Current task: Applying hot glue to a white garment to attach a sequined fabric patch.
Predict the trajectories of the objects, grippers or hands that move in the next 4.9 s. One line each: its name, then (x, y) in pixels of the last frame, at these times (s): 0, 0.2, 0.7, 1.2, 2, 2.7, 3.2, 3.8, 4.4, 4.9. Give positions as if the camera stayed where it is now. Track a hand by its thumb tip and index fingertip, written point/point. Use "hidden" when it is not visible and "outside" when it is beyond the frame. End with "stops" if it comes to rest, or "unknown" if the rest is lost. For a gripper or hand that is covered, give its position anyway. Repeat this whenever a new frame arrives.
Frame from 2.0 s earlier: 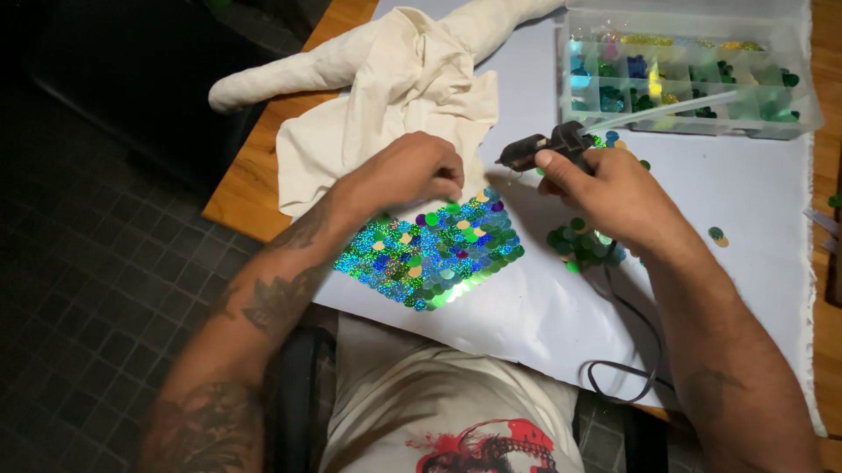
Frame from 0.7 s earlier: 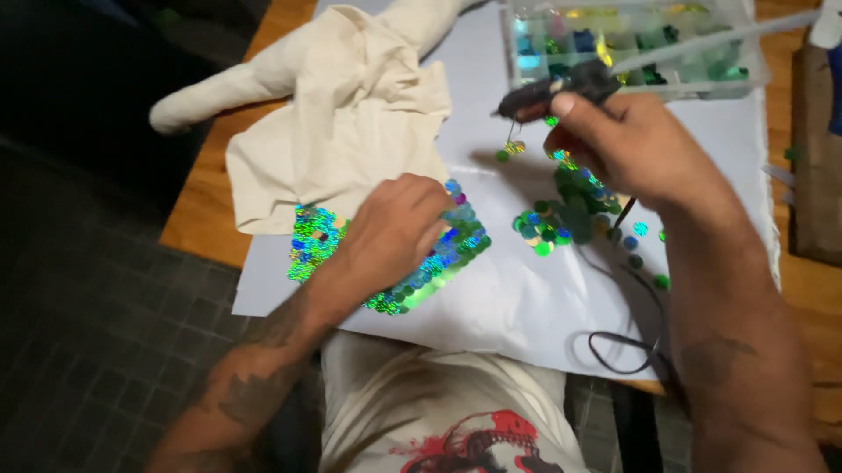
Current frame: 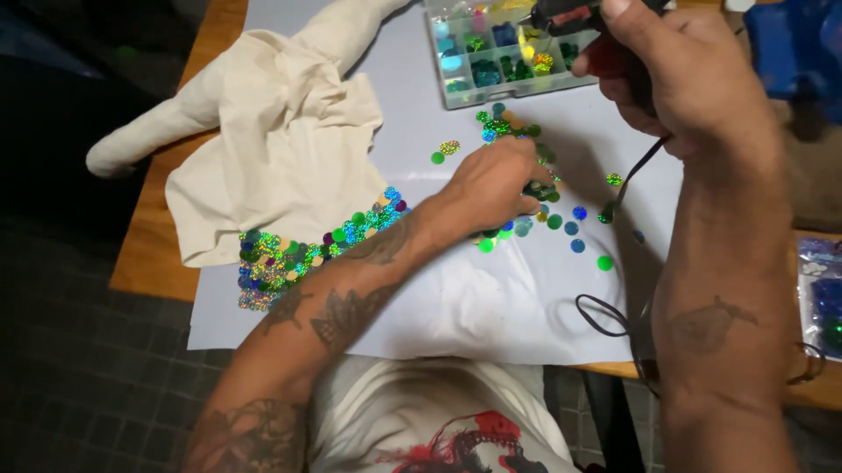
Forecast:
black hot glue gun: (599, 18) (597, 20) (584, 16) (549, 37) (434, 140) (394, 181) (392, 181) (395, 171) (408, 157) (408, 159)
teal round sequin: hidden hidden hidden hidden hidden (338, 208) (349, 205) (349, 207) (362, 199) hidden
left hand: (537, 207)/(550, 184) (538, 194)/(554, 184) (536, 177)/(539, 188) (459, 215)/(494, 191) (343, 236)/(346, 233) (326, 213)/(333, 205) (337, 205)/(341, 205) (340, 207)/(347, 205) (352, 198)/(357, 198) (359, 215)/(364, 209)
right hand: outside/(597, 68) (613, 4)/(593, 67) (581, 15)/(574, 80) (544, 40)/(533, 96) (423, 146)/(440, 184) (379, 188)/(413, 223) (377, 193)/(415, 229) (384, 177)/(425, 209) (396, 167)/(430, 202) (394, 173)/(429, 205)

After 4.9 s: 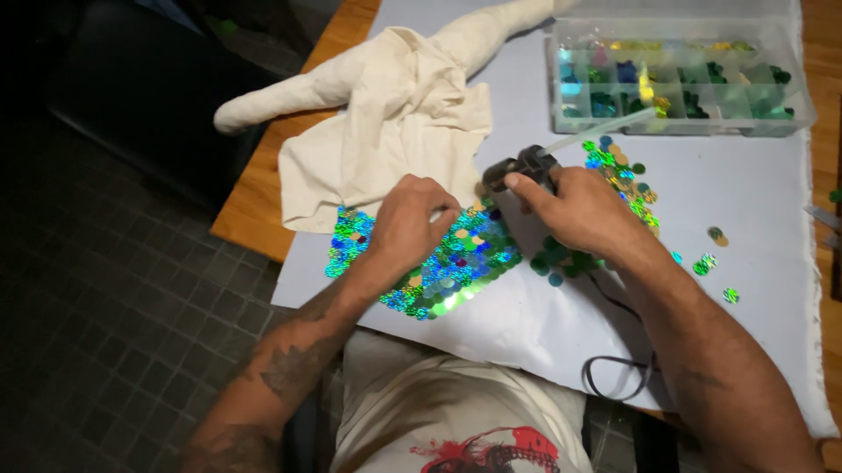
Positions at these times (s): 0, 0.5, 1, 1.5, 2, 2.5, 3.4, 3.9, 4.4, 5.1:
black hot glue gun: (524, 171) (522, 169) (525, 162) (555, 123) (560, 129) (566, 131) (545, 156) (512, 180) (508, 183) (505, 188)
left hand: (450, 214)/(456, 209) (442, 220)/(456, 222) (429, 222)/(457, 223) (415, 215)/(455, 201) (426, 219)/(455, 223) (426, 221)/(457, 214) (552, 283)/(548, 278) (536, 355)/(528, 331) (513, 349)/(506, 366) (449, 218)/(453, 218)
right hand: (509, 181)/(529, 219) (508, 180)/(529, 214) (514, 168)/(537, 211) (560, 122)/(537, 169) (563, 128)/(542, 172) (564, 130)/(548, 181) (530, 164)/(556, 203) (503, 185)/(555, 211) (498, 188)/(537, 225) (497, 195)/(522, 233)

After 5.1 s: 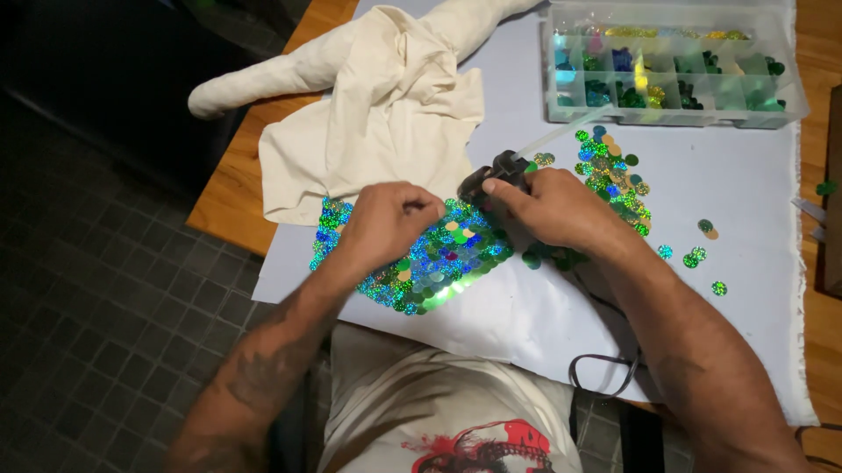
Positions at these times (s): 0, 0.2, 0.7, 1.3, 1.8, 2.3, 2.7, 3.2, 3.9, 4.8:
black hot glue gun: (497, 176) (497, 180) (519, 158) (520, 161) (521, 159) (526, 156) (530, 157) (522, 159) (563, 110) (709, 56)
teal round sequin: (449, 205) (445, 198) (449, 187) hidden hidden hidden hidden hidden hidden hidden
left hand: (439, 208)/(443, 208) (434, 197)/(440, 199) (442, 183)/(446, 186) (447, 181)/(443, 197) (448, 182)/(443, 195) (441, 188)/(447, 189) (423, 199)/(442, 195) (413, 210)/(444, 197) (416, 204)/(449, 203) (542, 254)/(537, 235)
right hand: (489, 183)/(514, 224) (485, 187)/(520, 221) (510, 170)/(527, 207) (511, 169)/(530, 206) (510, 172)/(528, 207) (516, 166)/(530, 204) (519, 169)/(534, 206) (512, 169)/(532, 206) (535, 145)/(531, 139) (654, 92)/(641, 83)

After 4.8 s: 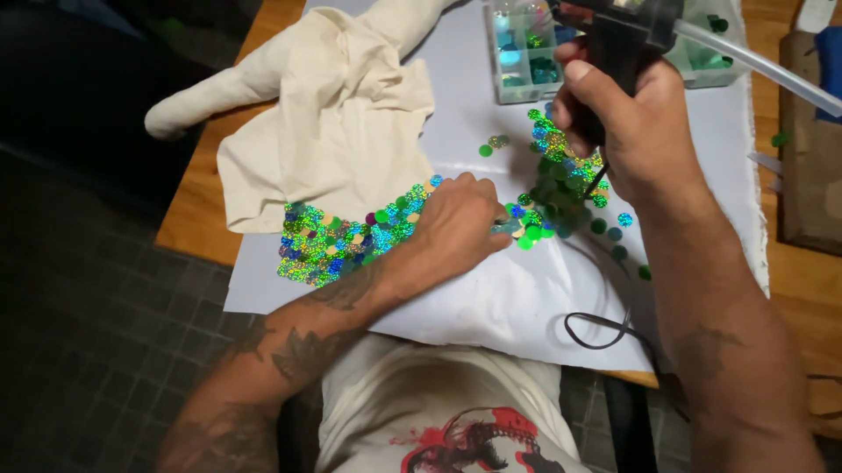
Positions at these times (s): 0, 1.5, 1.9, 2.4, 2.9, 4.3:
black hot glue gun: (618, 22) (473, 140) (453, 153) (458, 151) (463, 149) (460, 156)
teal round sequin: (505, 227) hidden (406, 184) (401, 180) (409, 180) (419, 185)
left hand: (508, 238)/(503, 219) (466, 225)/(472, 216) (397, 184)/(406, 175) (395, 180)/(400, 175) (403, 184)/(405, 179) (412, 188)/(414, 182)
right hand: (572, 64)/(562, 57) (468, 153)/(499, 191) (446, 154)/(475, 191) (450, 153)/(475, 193) (455, 152)/(475, 195) (450, 163)/(487, 198)

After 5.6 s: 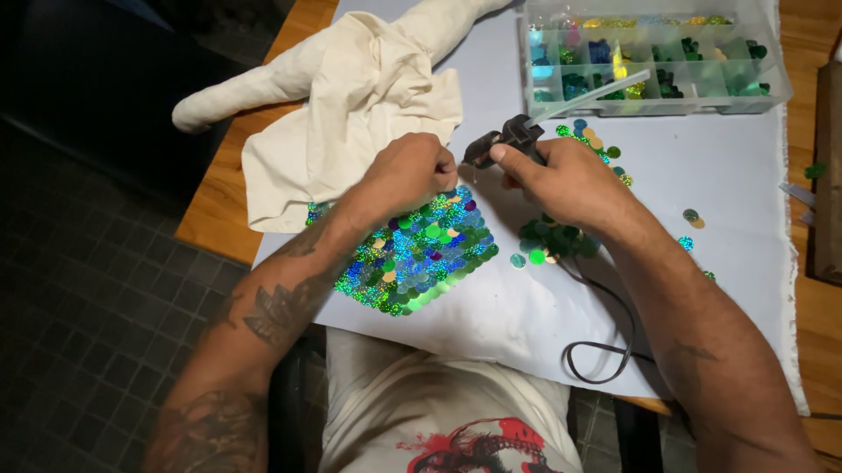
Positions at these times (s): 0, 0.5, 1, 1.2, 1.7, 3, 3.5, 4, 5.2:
black hot glue gun: (505, 142) (506, 140) (510, 134) (515, 133) (528, 132) (525, 135) (501, 158) (500, 159) (512, 148)
left hand: (448, 183)/(446, 191) (443, 175)/(447, 177) (427, 191)/(447, 199) (423, 191)/(444, 198) (415, 227)/(398, 244) (432, 227)/(434, 225) (438, 191)/(441, 186) (434, 182)/(440, 180) (450, 180)/(450, 181)
right hand: (493, 154)/(511, 195) (492, 150)/(517, 192) (498, 146)/(527, 185) (498, 147)/(525, 186) (524, 138)/(530, 178) (512, 145)/(542, 187) (496, 154)/(509, 199) (492, 160)/(508, 207) (503, 156)/(519, 198)

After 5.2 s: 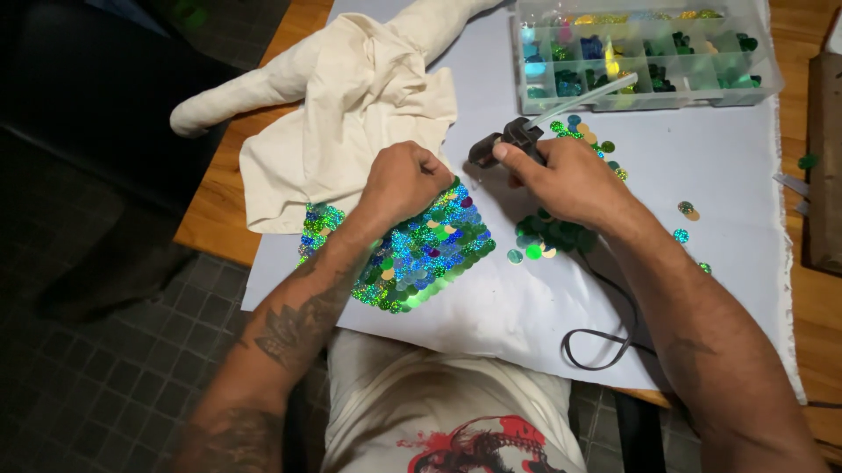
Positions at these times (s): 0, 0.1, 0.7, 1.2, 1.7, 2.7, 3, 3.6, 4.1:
black hot glue gun: (507, 143) (506, 143) (506, 144) (512, 139) (509, 142) (511, 139) (517, 139) (513, 139) (569, 105)
left hand: (447, 178)/(447, 179) (442, 180)/(443, 181) (448, 182)/(441, 185) (420, 179)/(443, 189) (424, 202)/(450, 202) (415, 217)/(444, 163) (402, 205)/(426, 145) (409, 210)/(442, 157) (410, 206)/(440, 148)
right hand: (498, 152)/(516, 193) (499, 153)/(515, 194) (498, 154)/(514, 194) (502, 145)/(529, 189) (499, 149)/(520, 192) (498, 149)/(530, 195) (503, 149)/(536, 195) (502, 146)/(536, 194) (555, 129)/(577, 171)

